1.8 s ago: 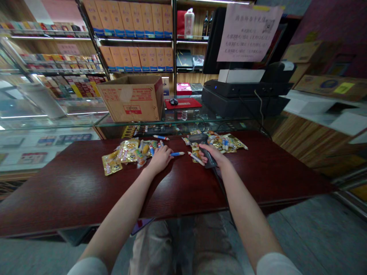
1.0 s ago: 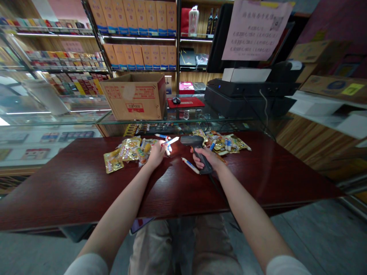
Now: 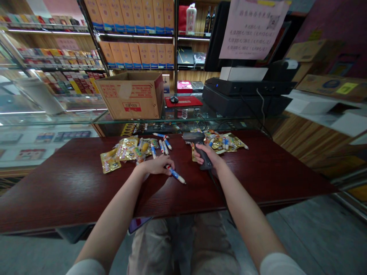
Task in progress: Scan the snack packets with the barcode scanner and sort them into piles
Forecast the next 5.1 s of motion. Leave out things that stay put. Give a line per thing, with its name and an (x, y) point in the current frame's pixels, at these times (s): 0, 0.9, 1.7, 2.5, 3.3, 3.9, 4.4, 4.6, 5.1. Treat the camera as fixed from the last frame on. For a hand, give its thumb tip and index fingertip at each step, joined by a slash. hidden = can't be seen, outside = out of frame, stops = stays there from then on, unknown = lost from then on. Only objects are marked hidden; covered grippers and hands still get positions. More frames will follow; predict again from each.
barcode scanner: (200, 148) (197, 150) (218, 146) (236, 160) (214, 164) (218, 165) (218, 162) stops
sausage stick with blue label: (177, 176) (170, 141) hidden hidden hidden hidden hidden hidden hidden
gold snack packet: hidden hidden (199, 136) (199, 137) (186, 141) (157, 147) (161, 146) stops
left hand: (173, 175)/(172, 172) (163, 139)/(163, 147) (157, 145)/(155, 144) (205, 136)/(199, 135) (181, 140)/(185, 137) (165, 145)/(162, 135) (197, 142)/(191, 138) (201, 142)/(193, 139) (193, 141)/(186, 136)
right hand: (195, 145)/(193, 146) (192, 148)/(189, 150) (212, 139)/(212, 143) (233, 154)/(228, 156) (209, 161)/(206, 162) (214, 159)/(210, 160) (215, 155)/(212, 158) stops

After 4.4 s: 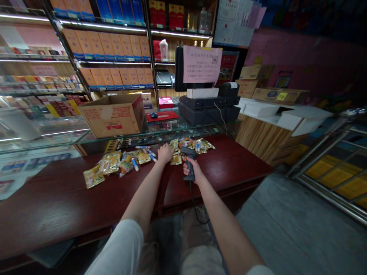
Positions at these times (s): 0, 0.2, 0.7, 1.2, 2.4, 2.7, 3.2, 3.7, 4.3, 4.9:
small snack packet: (174, 145) (174, 145) (168, 145) (162, 149) (149, 153) hidden hidden hidden hidden hidden
small clear snack packet: (161, 149) (161, 149) (161, 149) (161, 149) (161, 149) (161, 149) (161, 149) (160, 147) (156, 150) (147, 150)
left hand: (174, 149)/(170, 147) (178, 148)/(172, 147) (171, 148)/(165, 146) (170, 150)/(171, 149) (154, 157)/(156, 150) (160, 157)/(157, 156) (157, 151)/(153, 149) (165, 146)/(162, 148) (160, 150)/(159, 149) (154, 151)/(156, 147)
right hand: (185, 157)/(185, 160) (186, 157)/(185, 160) (185, 157)/(185, 160) (185, 157)/(185, 161) (182, 162)/(181, 164) stops

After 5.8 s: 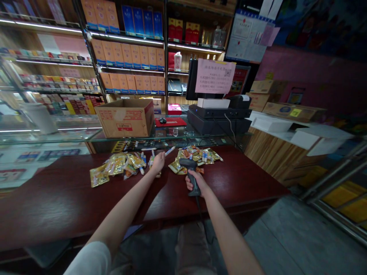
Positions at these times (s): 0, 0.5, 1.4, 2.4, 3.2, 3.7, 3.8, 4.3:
sausage stick with blue label: (169, 151) (170, 160) (169, 163) hidden hidden hidden hidden hidden
gold snack packet: (175, 166) (175, 166) (175, 166) (172, 166) (171, 164) (167, 155) (157, 153) hidden
left hand: (164, 152)/(167, 158) (167, 162)/(167, 162) (167, 165)/(169, 166) (176, 167)/(172, 162) (170, 160)/(169, 158) (163, 157)/(164, 154) (157, 157)/(157, 151) (172, 161)/(169, 159)
right hand: (188, 169)/(189, 174) (188, 172)/(187, 174) (188, 174)/(186, 176) (193, 168)/(193, 171) (189, 171)/(187, 174) (190, 171)/(189, 174) (190, 171)/(188, 173) (195, 168)/(196, 172)

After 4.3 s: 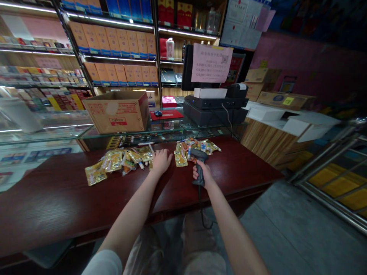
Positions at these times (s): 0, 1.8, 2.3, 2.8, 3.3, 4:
gold snack packet: (181, 157) hidden (161, 154) (164, 156) (169, 158) (149, 155)
right hand: (195, 160)/(196, 163) (191, 165)/(187, 166) (191, 165)/(188, 166) (191, 166)/(188, 167) (191, 165)/(189, 168) (197, 158)/(197, 162)

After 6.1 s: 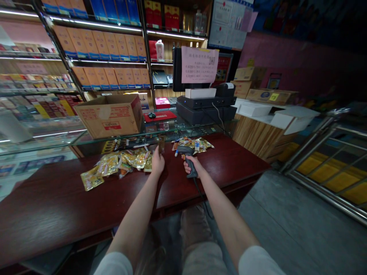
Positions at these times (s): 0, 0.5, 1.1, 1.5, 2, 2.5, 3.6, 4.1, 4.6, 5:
barcode scanner: (189, 160) (191, 158) (199, 154) stops
sausage stick with blue label: (177, 153) (177, 153) (178, 151) (170, 145) (173, 145) (156, 142) hidden hidden hidden hidden
orange snack packet: (175, 146) (175, 146) (175, 146) (175, 146) (175, 146) (175, 146) (172, 144) (172, 142) (174, 145) (158, 143)
right hand: (185, 155)/(183, 158) (188, 153)/(190, 157) (196, 150)/(196, 153) (194, 153)/(192, 155) (194, 154)/(192, 156) (195, 152)/(193, 154) stops

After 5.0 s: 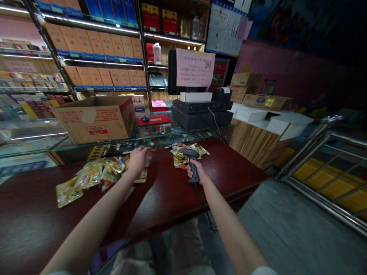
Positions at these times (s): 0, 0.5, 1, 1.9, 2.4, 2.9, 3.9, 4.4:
orange snack packet: (148, 150) (138, 158) (126, 167) stops
sausage stick with blue label: hidden (169, 146) (167, 147) (167, 145) (166, 153) (166, 154) (134, 162) (134, 162)
left hand: (148, 153)/(150, 150) (147, 154)/(145, 152) (169, 150)/(168, 146) (167, 147)/(168, 151) (160, 157)/(163, 153) (159, 158)/(163, 155) (173, 157)/(174, 152) (172, 154)/(173, 154)
right hand: (189, 160)/(188, 162) (189, 160)/(187, 162) (189, 159)/(187, 162) (188, 159)/(186, 162) (189, 157)/(185, 164) (188, 159)/(186, 166) (197, 154)/(194, 158) (195, 154)/(193, 159)

